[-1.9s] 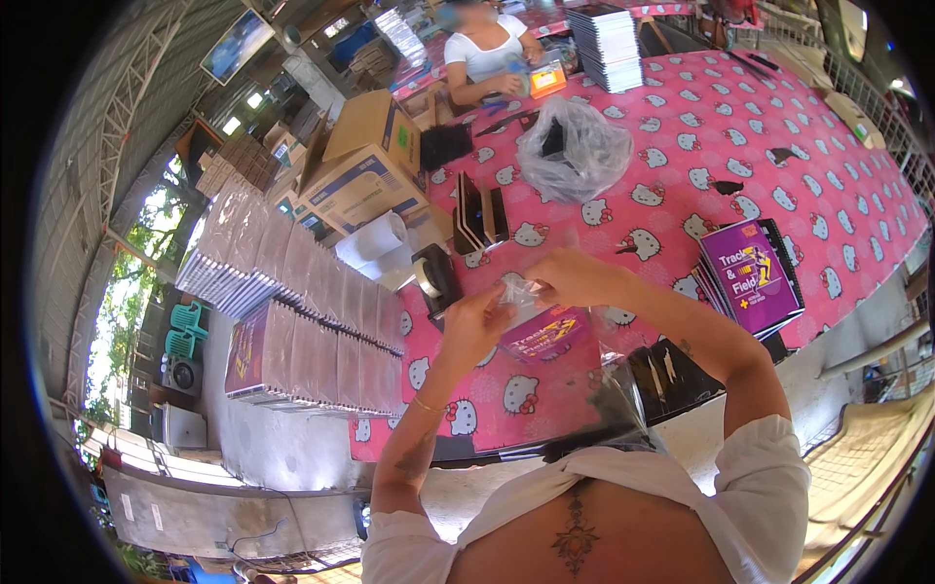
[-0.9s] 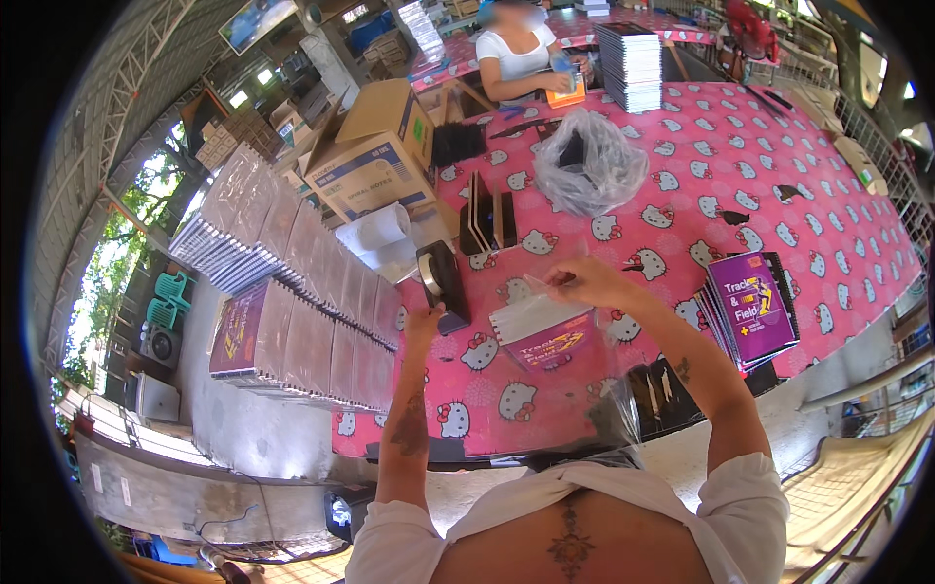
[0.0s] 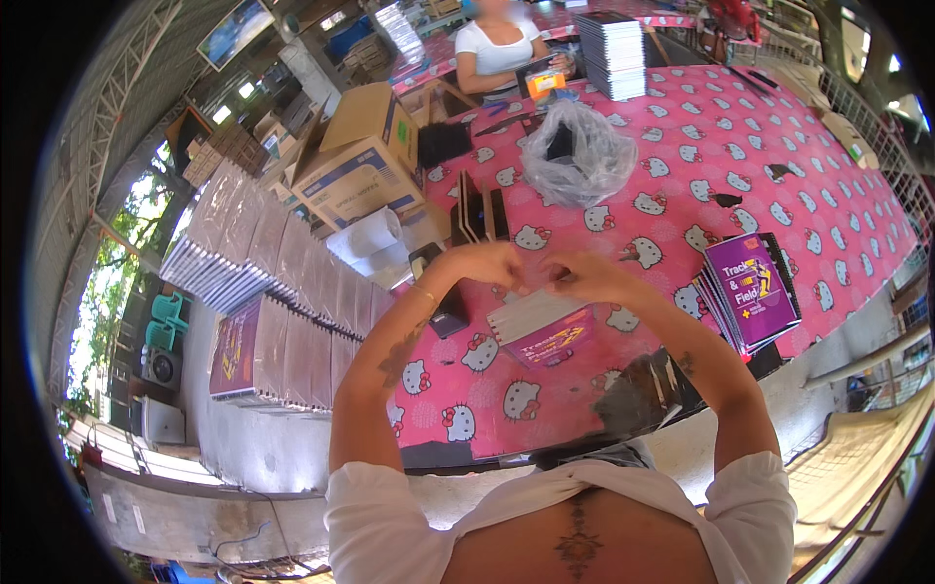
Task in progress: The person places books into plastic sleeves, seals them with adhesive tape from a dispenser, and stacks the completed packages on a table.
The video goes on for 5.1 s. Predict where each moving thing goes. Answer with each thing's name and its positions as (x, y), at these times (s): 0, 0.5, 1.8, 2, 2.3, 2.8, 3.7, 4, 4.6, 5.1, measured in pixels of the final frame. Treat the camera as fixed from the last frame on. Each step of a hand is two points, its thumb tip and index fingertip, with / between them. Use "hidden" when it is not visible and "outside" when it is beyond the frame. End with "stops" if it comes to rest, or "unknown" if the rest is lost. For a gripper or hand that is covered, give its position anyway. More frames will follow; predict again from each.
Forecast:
plastic-wrapped bundle of purple notebooks: (541, 324) (552, 326) (526, 351) (510, 361) (522, 357) (541, 347) (560, 339) stops
left hand: (517, 292)/(515, 290) (557, 323)/(528, 284) (436, 310)/(440, 310) (430, 332)/(429, 333) (485, 310)/(486, 295) (499, 307)/(505, 302) (550, 311)/(554, 307) (550, 320)/(532, 252) (513, 322)/(515, 303) (529, 338)/(529, 314)
right hand: (545, 294)/(536, 271) (552, 309)/(542, 283) (524, 336)/(521, 311) (509, 348)/(504, 320) (497, 346)/(502, 316) (601, 238)/(607, 213) (591, 365)/(562, 330) (578, 317)/(563, 278) (556, 318)/(532, 274) (571, 337)/(558, 314)

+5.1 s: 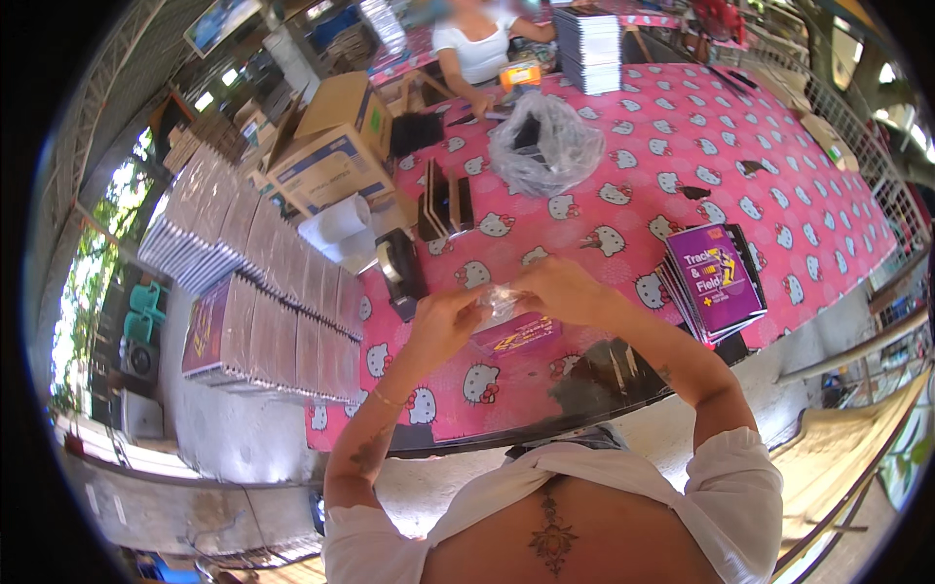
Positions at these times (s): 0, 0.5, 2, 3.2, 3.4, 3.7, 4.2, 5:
plastic-wrapped bundle of purple notebooks: (514, 321) (517, 312) (468, 306) (198, 315) stops
bundle of purple spiral notebooks: (713, 280) (713, 280) (713, 280) (717, 277) (710, 278) (710, 275) (620, 311) (383, 401)
left hand: (485, 317)/(485, 294) (433, 279)/(427, 268) (454, 361)/(416, 333) (198, 330)/(184, 339) (589, 290)/(558, 259) (701, 289)/(694, 278) (604, 346)/(613, 302) (388, 426)/(346, 408)
right hand: (526, 318)/(514, 295) (522, 290)/(520, 272) (497, 314)/(503, 245) (742, 262)/(746, 267) (724, 258)/(725, 261) (730, 261)/(729, 266) (655, 278)/(627, 287) (398, 410)/(386, 350)

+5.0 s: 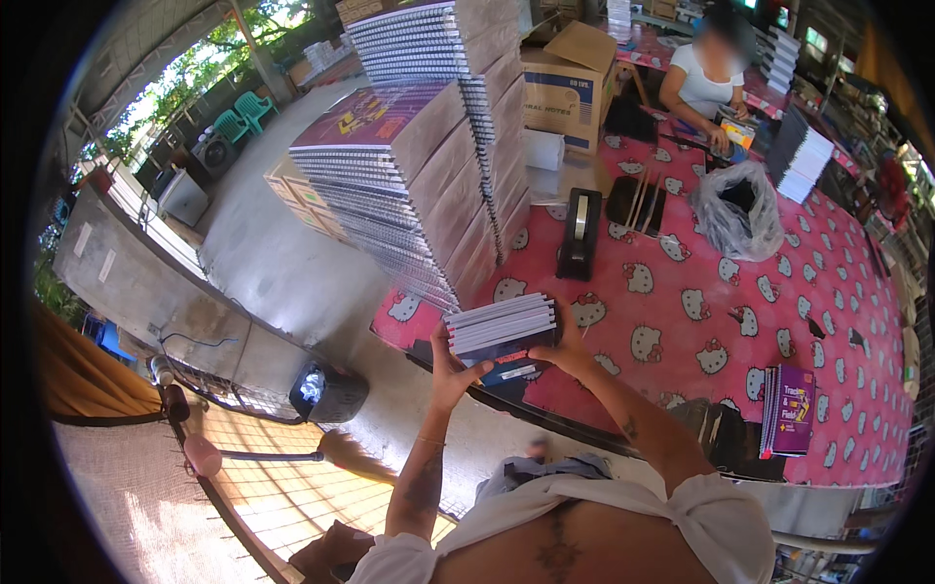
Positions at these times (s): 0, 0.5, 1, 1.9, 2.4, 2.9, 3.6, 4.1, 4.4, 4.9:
bundle of purple spiral notebooks: (503, 337) (498, 334) (523, 328) (671, 343) stops
clear plastic wrapping sheet: hidden hidden hidden hidden (625, 404) (654, 345) (646, 339) (655, 325) (649, 329) (676, 339)
left hand: (493, 363)/(456, 321) (477, 353)/(447, 302) (524, 355)/(505, 283) (661, 335)/(623, 323) (589, 397)/(590, 391) (606, 315)/(600, 313) (619, 280)/(615, 317) (675, 276)/(675, 270) (661, 269)/(662, 256) (670, 318)/(673, 313)
right hand: (520, 355)/(539, 293) (521, 360)/(530, 302) (519, 355)/(534, 301) (704, 349)/(695, 356) (656, 431)/(658, 424) (692, 377)/(701, 365) (628, 390)/(647, 363) (630, 391)/(645, 360) (629, 387)/(646, 358) (635, 379)/(653, 352)

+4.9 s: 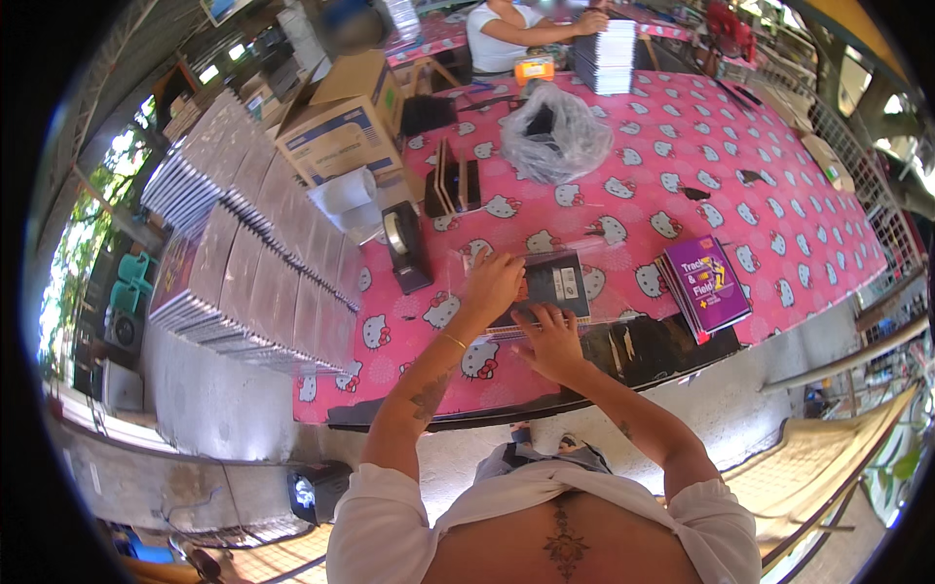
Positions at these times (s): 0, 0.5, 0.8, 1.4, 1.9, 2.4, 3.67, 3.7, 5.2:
bundle of purple spiral notebooks: (541, 292) (533, 292) (535, 289) (522, 291) (537, 290) (542, 291) (534, 294) (532, 294) (507, 276)
clear plastic wrapping sheet: (538, 288) (529, 293) (535, 290) (522, 292) (533, 293) (542, 295) (533, 295) (532, 296) (503, 262)
left hand: (521, 273)/(522, 266) (517, 276)/(518, 273) (515, 276)/(517, 269) (525, 308)/(525, 293) (537, 315)/(535, 299) (531, 304)/(532, 298) (401, 296)/(403, 298) (394, 299)/(393, 302) (434, 289)/(432, 278)
right hand: (520, 344)/(521, 311) (567, 266)/(572, 269) (529, 336)/(540, 306) (517, 315)/(518, 291) (478, 283)/(469, 268) (532, 348)/(536, 311) (547, 343)/(545, 305) (547, 343)/(545, 305) (559, 216)/(550, 218)

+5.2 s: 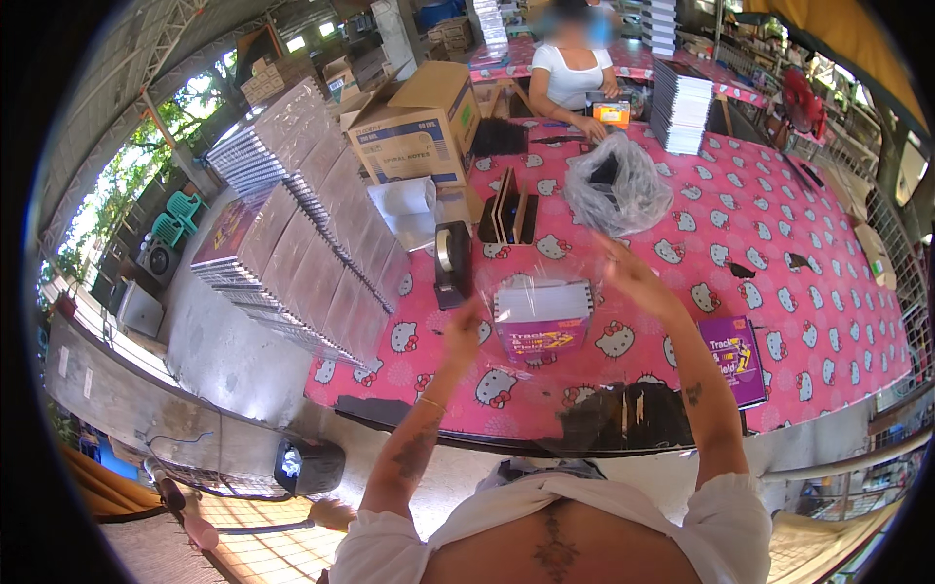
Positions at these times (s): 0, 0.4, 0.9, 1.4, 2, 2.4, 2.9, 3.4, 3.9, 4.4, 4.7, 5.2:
clear plastic wrapping sheet: (542, 304) (535, 305) (534, 311) (550, 312) (560, 298) (556, 300) (545, 311) (553, 307) (544, 308) (546, 305) (549, 307) (552, 311)
left hand: (473, 311)/(473, 300) (448, 283)/(448, 283) (452, 298)/(454, 297) (499, 280)/(508, 261) (554, 294)/(562, 280) (529, 281)/(535, 247) (528, 322)/(536, 300) (536, 291)/(529, 293) (529, 315)/(523, 297) (530, 291)/(528, 271) (457, 280)/(450, 276) (436, 295)/(434, 300)
right hand: (603, 272)/(596, 272) (515, 309)/(511, 287) (500, 308)/(498, 282) (504, 317)/(516, 291) (572, 352)/(555, 311) (562, 264)/(558, 247) (562, 336)/(553, 300) (565, 320)/(562, 291) (563, 323)/(561, 301) (562, 295)/(562, 275) stops

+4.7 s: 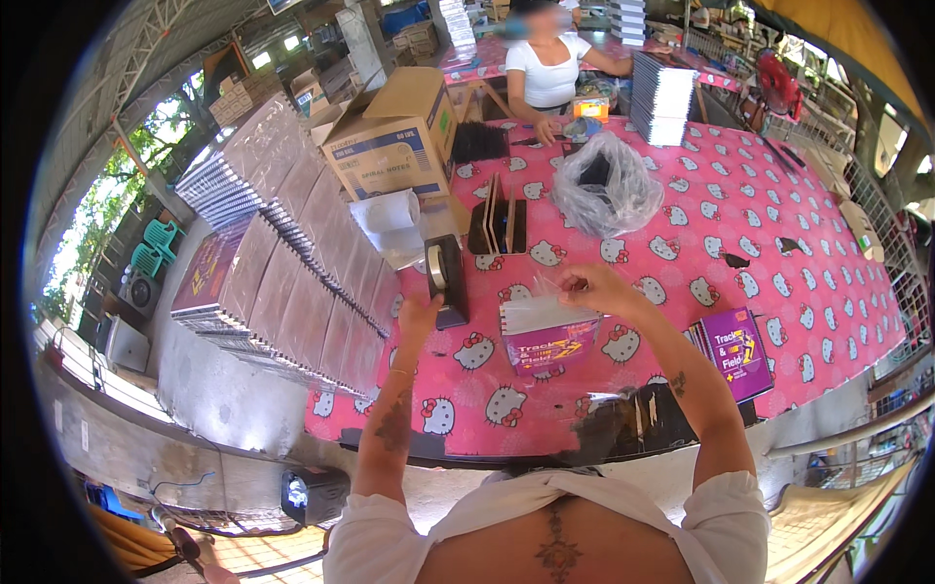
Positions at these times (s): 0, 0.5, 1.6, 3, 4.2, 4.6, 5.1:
bundle of purple spiral notebooks: (549, 331) (553, 335) (568, 330) (551, 348) (551, 346) (556, 343) (560, 339)
clear plastic wrapping sheet: (549, 318) (552, 322) (568, 325) (556, 334) (551, 321) (559, 327) (561, 328)
left hand: (450, 298)/(442, 295) (429, 316)/(427, 321) (577, 333)/(562, 294) (427, 318)/(425, 317) (503, 305)/(509, 299) (564, 310)/(571, 306) (560, 314)/(568, 310)
right hand: (561, 303)/(557, 287) (568, 301)/(564, 287) (516, 399)/(498, 393) (518, 334)/(534, 328) (590, 331)/(598, 297) (582, 372)/(558, 341) (589, 370)/(568, 334)

